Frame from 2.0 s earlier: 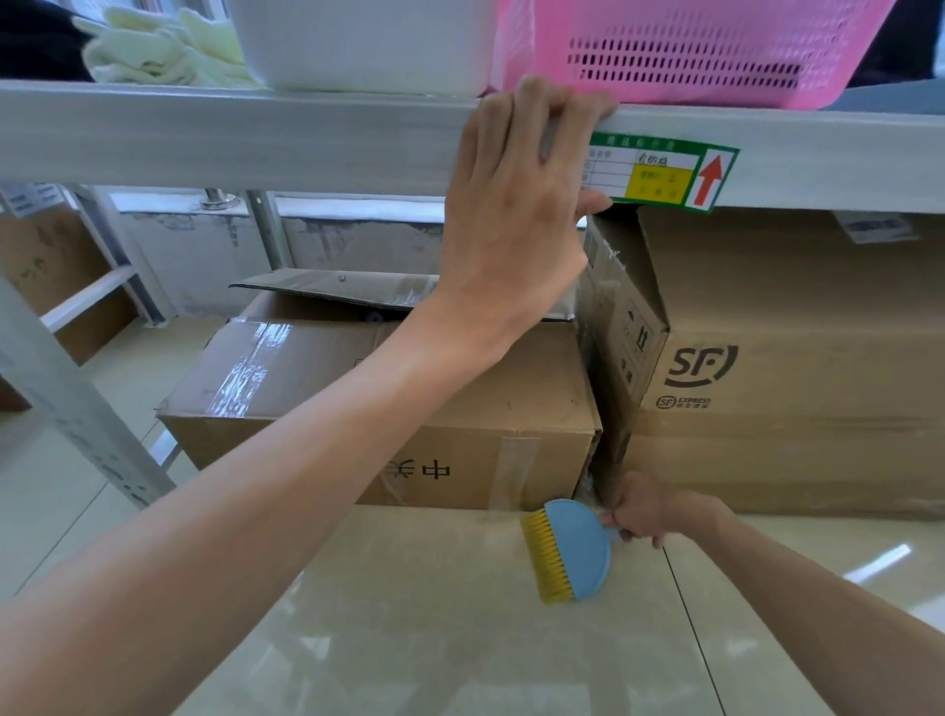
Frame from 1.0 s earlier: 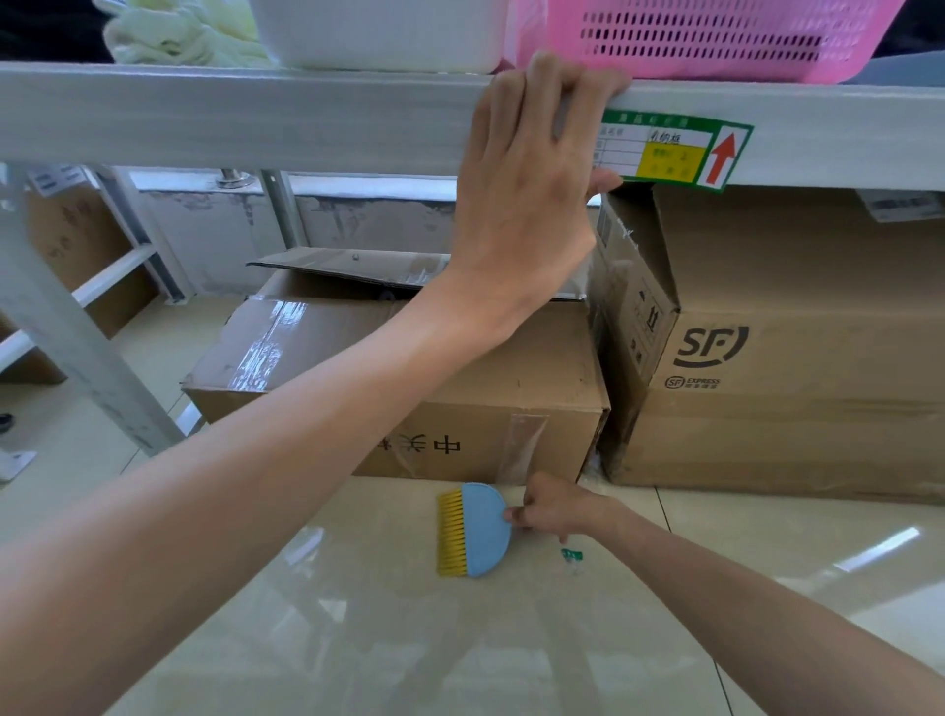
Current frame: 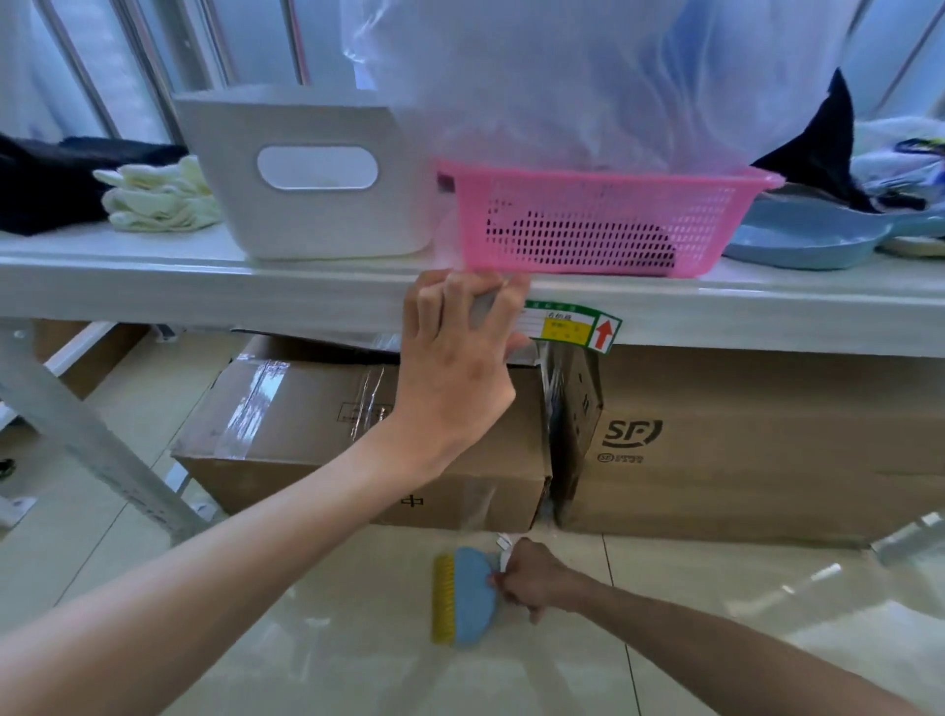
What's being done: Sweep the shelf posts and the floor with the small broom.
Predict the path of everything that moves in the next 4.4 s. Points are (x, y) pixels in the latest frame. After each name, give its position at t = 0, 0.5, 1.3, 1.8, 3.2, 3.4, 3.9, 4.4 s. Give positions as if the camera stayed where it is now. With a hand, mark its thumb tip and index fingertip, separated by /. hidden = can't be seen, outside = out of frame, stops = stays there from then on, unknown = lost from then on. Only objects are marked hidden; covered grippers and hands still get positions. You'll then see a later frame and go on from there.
small blue hand broom with yellow bristles: (465, 596) (499, 568) (539, 585) (501, 580) (573, 555) (569, 547) (559, 509) (565, 479)
left hand: (506, 325)/(512, 276) (508, 325)/(512, 277) (507, 328)/(513, 280) (506, 329)/(511, 282) (505, 330)/(502, 289) (514, 339)/(510, 289) (679, 353)/(700, 282) (653, 329)/(689, 289)
right hand: (491, 582)/(507, 580) (522, 563)/(542, 581) (568, 562)/(589, 592) (524, 556)/(547, 567) (596, 532)/(601, 547) (585, 536)/(586, 541) (568, 520)/(568, 514) (580, 511)/(570, 499)

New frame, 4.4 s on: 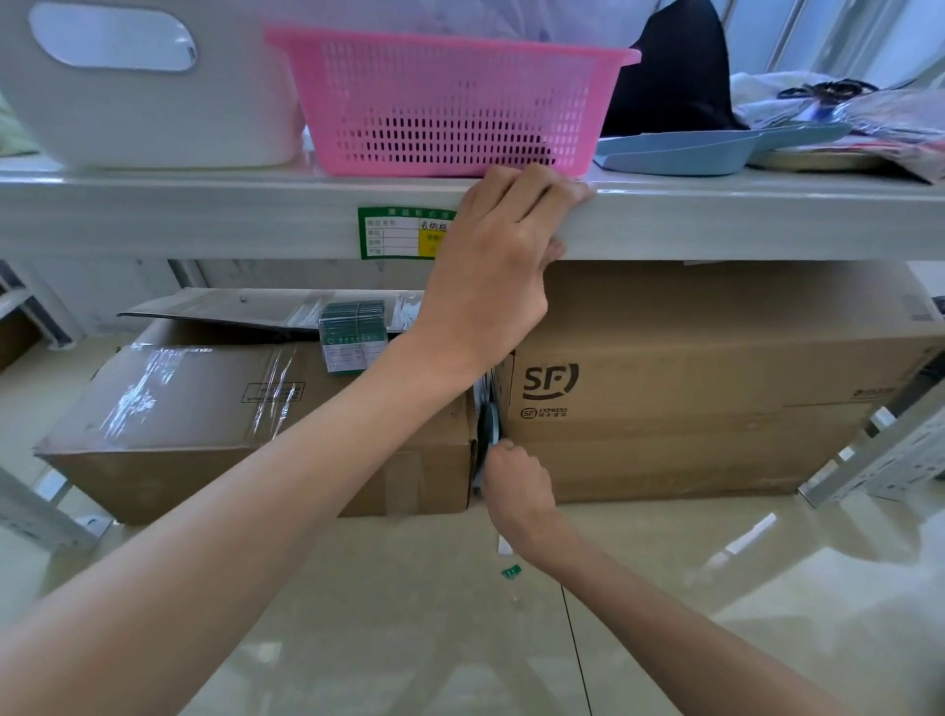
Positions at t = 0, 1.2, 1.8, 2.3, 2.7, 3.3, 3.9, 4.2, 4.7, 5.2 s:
small blue hand broom with yellow bristles: (489, 440) (490, 442) (487, 508) (490, 515) (494, 498) (495, 529) (501, 523) (453, 588) (493, 596) (586, 574)
pile of white paper scraps: hidden (502, 589) (502, 589) (502, 589) (502, 589) (502, 589) (502, 589) (502, 589) (533, 610) (626, 597)
left hand: (539, 241)/(568, 190) (538, 245)/(569, 195) (535, 248)/(569, 197) (539, 250)/(573, 198) (534, 248)/(570, 200) (538, 250)/(573, 205) (530, 254)/(574, 197) stops
right hand: (506, 470)/(496, 461) (489, 484)/(489, 483) (500, 528)/(503, 515) (504, 498)/(499, 496) (514, 521)/(512, 510) (525, 540)/(526, 533) (525, 508)/(530, 522) (489, 560)/(499, 587) (527, 573)/(550, 602) (618, 551)/(636, 565)

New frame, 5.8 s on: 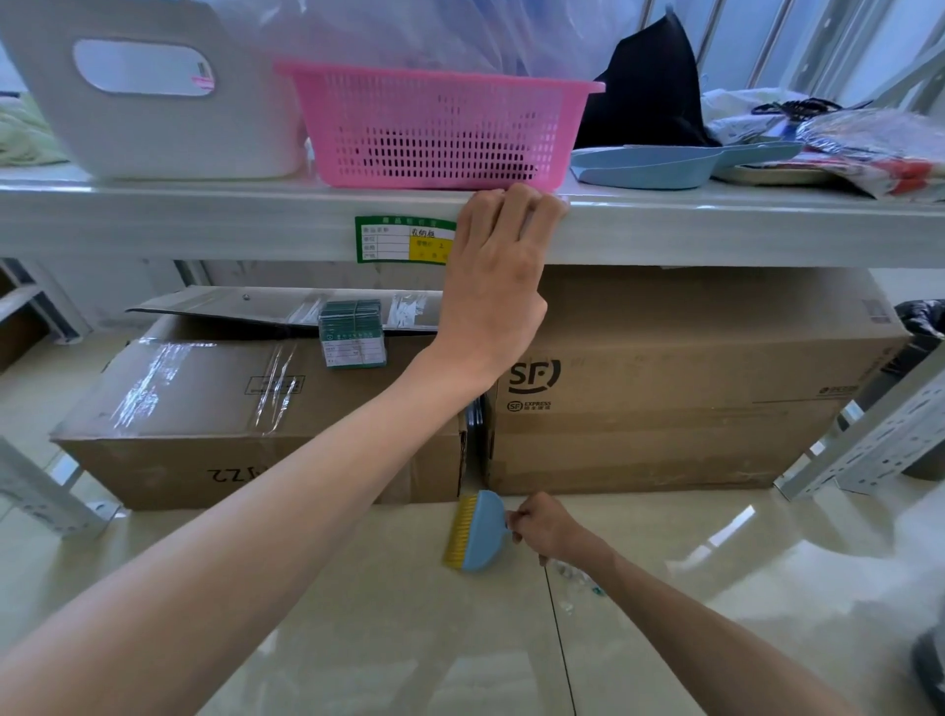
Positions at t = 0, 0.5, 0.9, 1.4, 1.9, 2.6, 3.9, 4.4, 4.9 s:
small blue hand broom with yellow bristles: (478, 531) (587, 541) (537, 558) (552, 567) (595, 561) (673, 554) (710, 522) (671, 575) (702, 567)
pile of white paper scraps: (576, 576) (601, 579) (578, 577) (578, 577) (610, 577) (690, 578) (721, 589) stops
left hand: (508, 260)/(548, 210) (504, 265)/(547, 214) (728, 288)/(778, 224) (816, 294)/(881, 223) (796, 296)/(851, 201) (820, 281)/(844, 208) (823, 279)/(844, 203) (827, 277)/(840, 207) (833, 268)/(842, 207)
right hand: (508, 513)/(517, 540) (624, 530)/(631, 555) (568, 538)/(577, 564) (581, 544)/(598, 565) (629, 540)/(641, 558) (712, 539)/(722, 557) (746, 505)/(751, 526) (704, 555)/(723, 581) (741, 547)/(749, 570)

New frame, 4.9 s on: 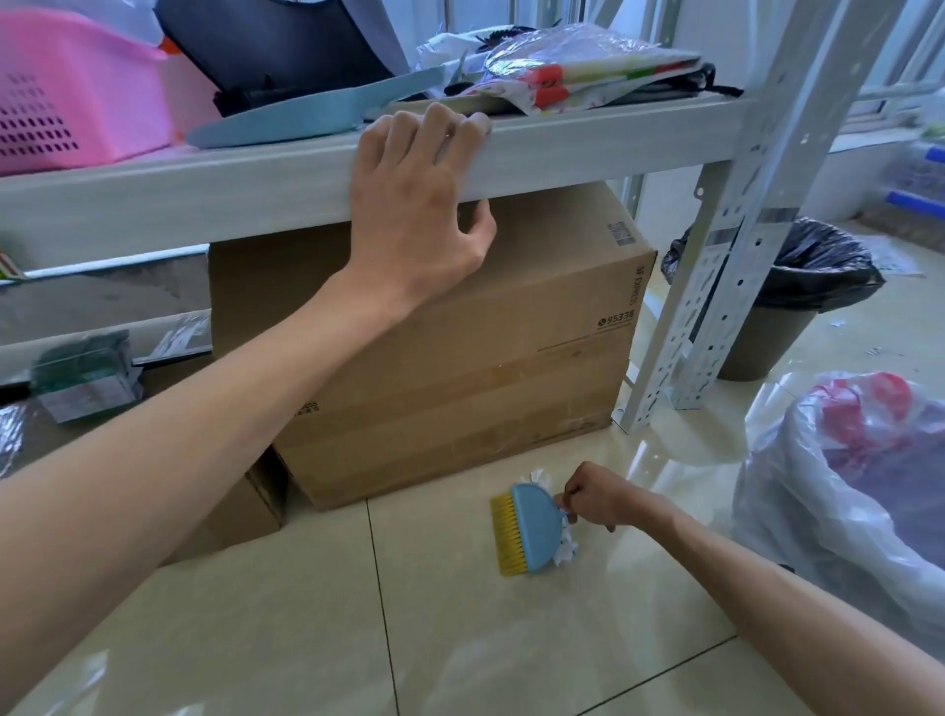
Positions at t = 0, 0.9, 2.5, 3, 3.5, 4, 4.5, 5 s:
small blue hand broom with yellow bristles: (529, 528) (576, 469) hidden (631, 371) (632, 372) (629, 375) (629, 385) (641, 417)
left hand: (487, 196)/(475, 127) (628, 214)/(647, 118) unknown
right hand: (560, 498)/(572, 519) (610, 443)/(608, 452) unknown

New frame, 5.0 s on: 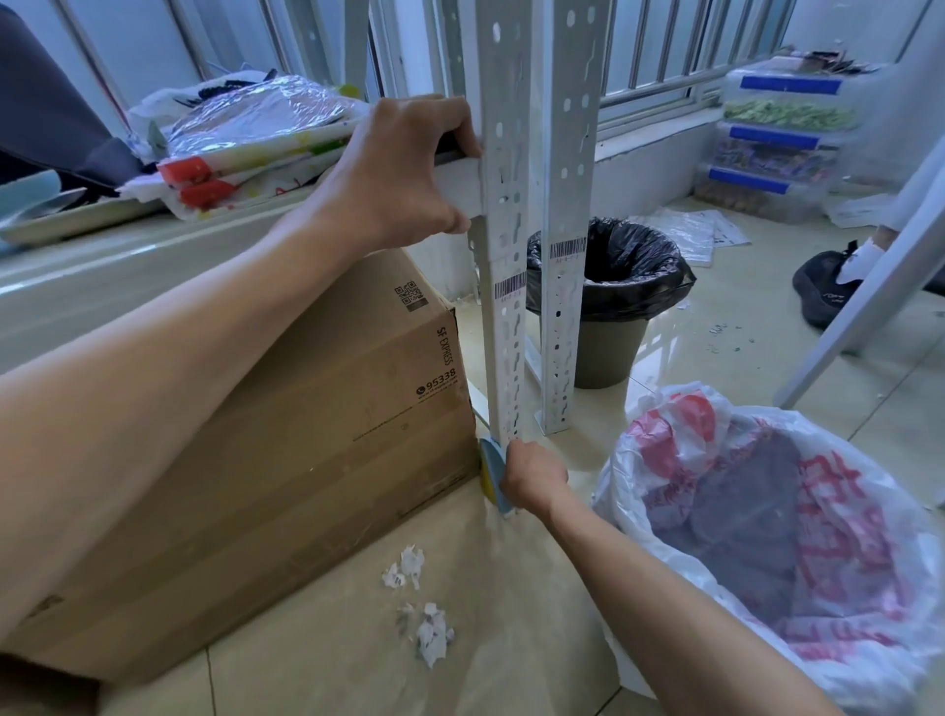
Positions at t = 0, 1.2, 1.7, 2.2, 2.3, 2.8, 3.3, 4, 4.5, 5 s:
small blue hand broom with yellow bristles: (493, 472) (482, 442) (496, 470) (481, 423) (483, 435) (490, 463) (476, 410) (485, 454) (496, 458) (481, 423)
right hand: (511, 473)/(512, 459) (498, 470)/(490, 458) (505, 457)/(500, 448) (500, 448)/(484, 448) (504, 462)/(489, 459) (515, 486)/(504, 468) (499, 435)/(484, 448) (509, 489)/(497, 478) (510, 483)/(510, 470) (500, 447)/(488, 443)

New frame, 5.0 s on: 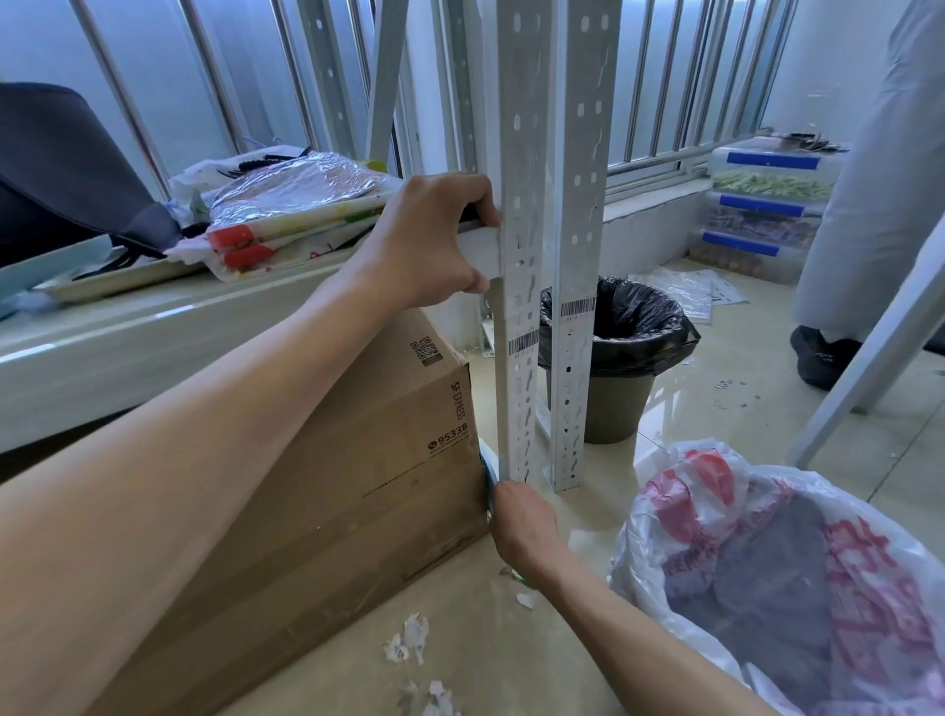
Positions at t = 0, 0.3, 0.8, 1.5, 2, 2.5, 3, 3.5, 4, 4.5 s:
small blue hand broom with yellow bristles: (492, 480) (489, 489) (496, 517) (498, 494) (495, 504) (505, 537) (537, 542) (452, 653) (419, 583) (443, 626)
left hand: (490, 289)/(487, 228) (489, 288)/(487, 227) (490, 291)/(488, 227) (497, 288)/(494, 228) (496, 288)/(496, 225) (494, 294)/(491, 230) (465, 303)/(487, 232) (360, 325)/(382, 237) (354, 323)/(379, 239) (352, 325)/(380, 242)
right hand: (512, 505)/(498, 500) (503, 506)/(490, 507) (514, 542)/(508, 521) (513, 521)/(510, 518) (518, 563)/(503, 561) (525, 543)/(531, 553) (548, 567)/(546, 560) (459, 694)/(456, 693) (449, 603)/(446, 596) (457, 673)/(448, 659)

